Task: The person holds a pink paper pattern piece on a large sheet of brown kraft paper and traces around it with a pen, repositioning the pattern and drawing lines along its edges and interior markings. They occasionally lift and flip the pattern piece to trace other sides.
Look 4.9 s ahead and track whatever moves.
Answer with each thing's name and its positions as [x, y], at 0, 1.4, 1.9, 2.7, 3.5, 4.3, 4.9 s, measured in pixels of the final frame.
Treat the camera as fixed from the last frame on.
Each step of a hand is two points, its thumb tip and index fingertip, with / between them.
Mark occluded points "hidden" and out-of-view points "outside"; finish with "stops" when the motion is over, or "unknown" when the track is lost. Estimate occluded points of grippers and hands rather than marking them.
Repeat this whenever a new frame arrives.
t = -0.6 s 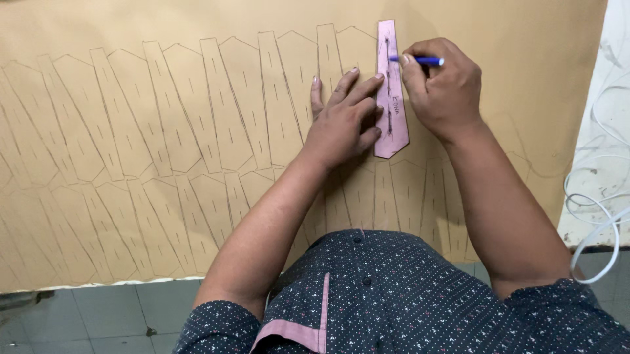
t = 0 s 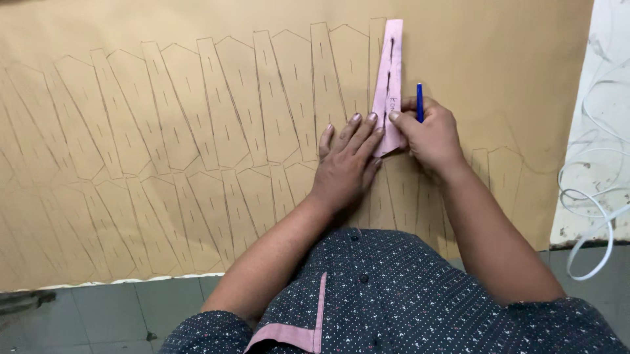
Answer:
pink paper pattern piece: [390, 90] [404, 84] stops
blue pen: [420, 106] [437, 58] [433, 83] [431, 91] [452, 65] [410, 12] [438, 7]
left hand: [378, 162]/[379, 128] [394, 119]/[389, 68] [395, 122]/[388, 70] [396, 121]/[388, 72] [400, 128]/[399, 110] [413, 125]/[409, 98] [407, 128]/[407, 109]
right hand: [392, 113]/[395, 110] [413, 77]/[423, 66] [416, 103]/[419, 67] [416, 106]/[416, 68] [439, 72]/[437, 56] [400, 16]/[403, 21] [433, 10]/[432, 18]

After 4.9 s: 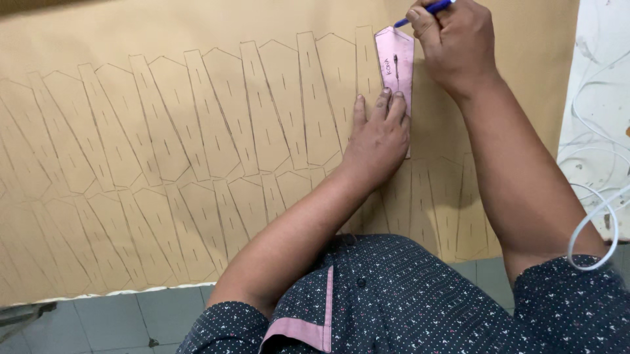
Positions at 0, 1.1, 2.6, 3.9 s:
blue pen: [426, 11] [423, 172] [431, 89] [439, 99]
left hand: [400, 131]/[399, 113] [383, 112]/[395, 104] [390, 116]/[386, 104] [386, 123]/[377, 77]
right hand: [421, 15]/[420, 23] [414, 172]/[417, 167] [422, 87]/[426, 85] [425, 105]/[421, 93]

